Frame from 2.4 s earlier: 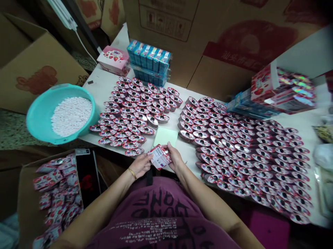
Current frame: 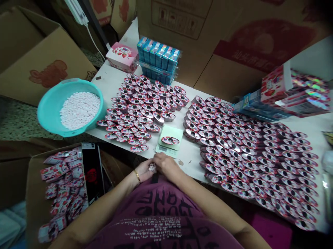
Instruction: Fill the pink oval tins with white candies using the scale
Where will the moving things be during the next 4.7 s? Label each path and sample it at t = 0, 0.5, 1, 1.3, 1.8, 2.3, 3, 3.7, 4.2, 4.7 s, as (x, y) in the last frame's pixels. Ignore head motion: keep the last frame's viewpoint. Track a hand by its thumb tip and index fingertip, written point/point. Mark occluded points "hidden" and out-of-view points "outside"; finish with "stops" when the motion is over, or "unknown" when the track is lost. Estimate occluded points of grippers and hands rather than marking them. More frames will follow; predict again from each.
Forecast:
pink oval tin: (170, 140) (170, 140) (170, 140) (168, 140) (195, 83) (188, 89) stops
pink oval tin: hidden hidden hidden hidden hidden (200, 114) (169, 137) (191, 146) (193, 148) (194, 148)
pale green digital scale: (169, 141) (169, 141) (169, 141) (169, 141) (169, 141) (169, 141) (169, 141) (187, 150) stops
handful of white candies: (151, 167) (146, 165) (138, 163) (137, 163) (136, 159) (137, 157) hidden hidden (166, 171) (166, 159)
left hand: (155, 159)/(158, 161) (148, 158)/(150, 160) (140, 156)/(143, 156) (140, 156)/(143, 156) (139, 152)/(140, 151) (139, 152)/(140, 151) (159, 146)/(159, 143) (184, 155)/(184, 152) (172, 163)/(172, 160) (170, 160)/(173, 154)
right hand: (157, 163)/(153, 164) (188, 142)/(185, 139) (179, 145)/(182, 135) (171, 146)/(170, 136) (197, 82)/(199, 79) (197, 110)/(198, 110) (174, 142)/(171, 140) (195, 163)/(196, 155) (202, 156)/(197, 150) (220, 165)/(215, 160)

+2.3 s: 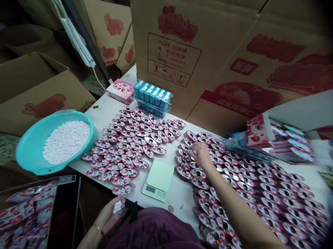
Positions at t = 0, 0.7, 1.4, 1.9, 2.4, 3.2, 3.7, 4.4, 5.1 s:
pink oval tin: (191, 153) (158, 181) (182, 190) (184, 195) (185, 196) (183, 194) (187, 193) (170, 197) (170, 193)
pale green digital scale: (158, 181) (158, 181) (178, 192) stops
handful of white candies: (118, 207) hidden hidden (151, 229) (151, 215) (150, 214) (152, 213) hidden hidden
left hand: (122, 198)/(124, 197) (146, 192)/(147, 186) (174, 203)/(174, 197) (159, 217)/(159, 211) (155, 216)/(160, 207) (156, 207)/(157, 207) (160, 202)/(163, 200) (168, 198)/(163, 201) (167, 195)/(165, 195)
right hand: (188, 150)/(189, 149) (162, 189)/(159, 184) (187, 213)/(189, 201) (194, 209)/(188, 200) (214, 225)/(209, 216) (187, 204)/(188, 188) (190, 194)/(187, 183) (191, 196)/(180, 192) (185, 200)/(181, 199)

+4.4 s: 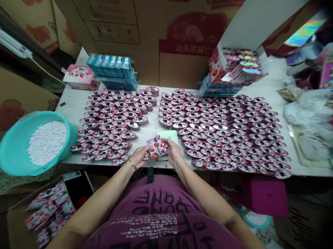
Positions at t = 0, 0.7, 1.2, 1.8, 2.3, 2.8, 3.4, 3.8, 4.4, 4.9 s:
pink oval tin: (157, 147) (157, 145) (167, 139) (169, 140) (169, 140) (167, 140) (133, 142) stops
pink oval tin: hidden hidden hidden (200, 162) (200, 162) (196, 159) (192, 155) (189, 152) (165, 147) (164, 144)
handful of white candies: hidden hidden (145, 157) hidden hidden (137, 167) (119, 168) (119, 168) (139, 164) (137, 175)
right hand: (169, 137)/(162, 139) (163, 140)/(162, 143) (167, 142)/(169, 143) unknown

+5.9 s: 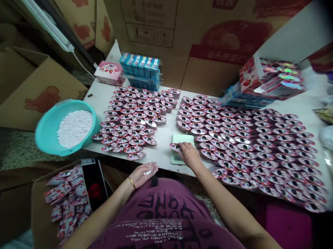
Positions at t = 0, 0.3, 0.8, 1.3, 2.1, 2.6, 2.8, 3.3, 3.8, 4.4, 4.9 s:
pink oval tin: (176, 147) (147, 149) stops
pink oval tin: (219, 173) (219, 173) (217, 171) (183, 149) (183, 147) (183, 147) (182, 147) (158, 132) stops
pink oval tin: hidden hidden (183, 126) (183, 126) (183, 126) (183, 126) (183, 126) (183, 126) (180, 125) (184, 145) (184, 145)
handful of white candies: (148, 172) (139, 167) (151, 164) (160, 165) (154, 175) (158, 172) (158, 170) (142, 171) (144, 165) (157, 167) (157, 171)
left hand: (152, 169)/(155, 164) (143, 164)/(145, 159) (156, 163)/(158, 158) (164, 162)/(167, 157) (160, 174)/(164, 168) (164, 168)/(167, 165) (163, 167)/(166, 163) (146, 167)/(149, 162) (148, 162)/(151, 157) (162, 165)/(167, 158) (160, 168)/(164, 165)
right hand: (178, 151)/(177, 145) (152, 153)/(150, 145) (222, 179)/(219, 174) (185, 153)/(184, 154) (162, 173)/(159, 171) (177, 158)/(173, 157) (186, 149)/(183, 144) (162, 135)/(160, 129) (183, 127)/(183, 128) (167, 165)/(163, 160) (163, 170)/(160, 168)

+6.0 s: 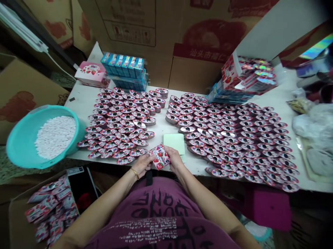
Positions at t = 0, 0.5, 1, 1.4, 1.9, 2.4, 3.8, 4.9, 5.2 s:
pink oval tin: (160, 157) (166, 148) (176, 146) (176, 146) (176, 146) (157, 128) (153, 129) stops
pink oval tin: (172, 118) (172, 118) (172, 118) (172, 118) (172, 118) (172, 118) (172, 118) (161, 153) (160, 154)
handful of white candies: hidden hidden (155, 166) (146, 174) (143, 170) (130, 173) (144, 164) (150, 162) (150, 162)
left hand: (155, 155)/(155, 159) (161, 151)/(162, 153) (157, 157)/(160, 160) (151, 165)/(153, 166) (146, 168)/(149, 163) (133, 169)/(134, 162) (147, 160)/(149, 156) (153, 154)/(154, 156) (156, 153)/(157, 155)
right hand: (166, 145)/(161, 148) (168, 152)/(172, 156) (160, 159)/(160, 160) unknown

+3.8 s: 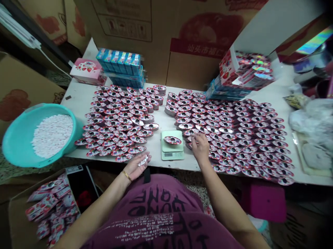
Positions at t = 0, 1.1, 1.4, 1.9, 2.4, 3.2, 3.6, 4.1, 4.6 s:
pink oval tin: (173, 140) (160, 150) (159, 150) (160, 149) (171, 141) (174, 141) (171, 140) (159, 147) (161, 149)
handful of white candies: (143, 161) (148, 159) (149, 158) (149, 158) (149, 157) (138, 161) (137, 160) (147, 158) hidden
left hand: (145, 157)/(148, 153) (151, 151)/(153, 153) (154, 150)/(155, 151) (153, 149)/(155, 149) (153, 150)/(155, 149) (140, 155)/(141, 156) (141, 155)/(143, 153) (151, 150)/(152, 151) (156, 148)/(158, 148)
right hand: (193, 138)/(190, 135) (162, 143)/(159, 139) (168, 138)/(162, 142) (171, 139)/(165, 142) (174, 144)/(175, 145) (181, 145)/(182, 136) (172, 143)/(171, 134) (162, 143)/(159, 139) (169, 141)/(165, 141)

